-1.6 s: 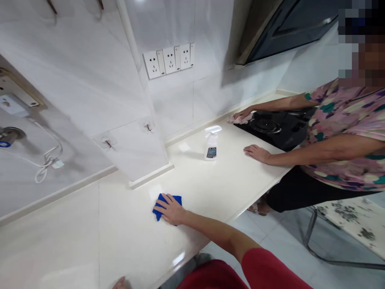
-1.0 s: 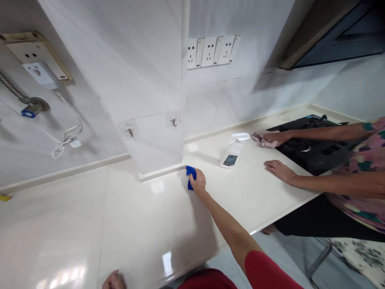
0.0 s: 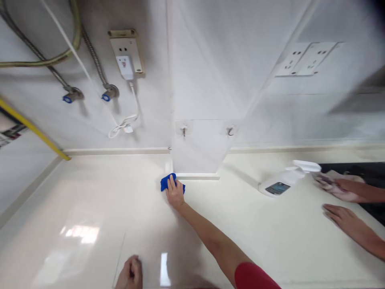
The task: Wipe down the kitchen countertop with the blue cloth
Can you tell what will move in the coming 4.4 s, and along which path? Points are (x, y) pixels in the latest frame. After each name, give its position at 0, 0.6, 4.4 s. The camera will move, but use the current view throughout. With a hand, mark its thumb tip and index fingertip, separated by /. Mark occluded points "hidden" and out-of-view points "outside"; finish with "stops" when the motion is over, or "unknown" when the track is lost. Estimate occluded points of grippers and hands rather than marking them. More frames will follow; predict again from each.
blue cloth: (171, 183) (141, 220) outside
right hand: (167, 189)/(168, 180) (138, 234)/(133, 219) outside

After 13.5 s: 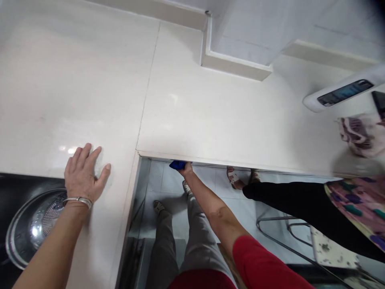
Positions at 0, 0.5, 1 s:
blue cloth: (178, 165) (224, 171) (215, 168)
left hand: (109, 167)/(99, 148) (110, 170)/(99, 151) (121, 170)/(98, 149)
right hand: (184, 158)/(181, 155) (228, 168)/(228, 164) (217, 161)/(216, 159)

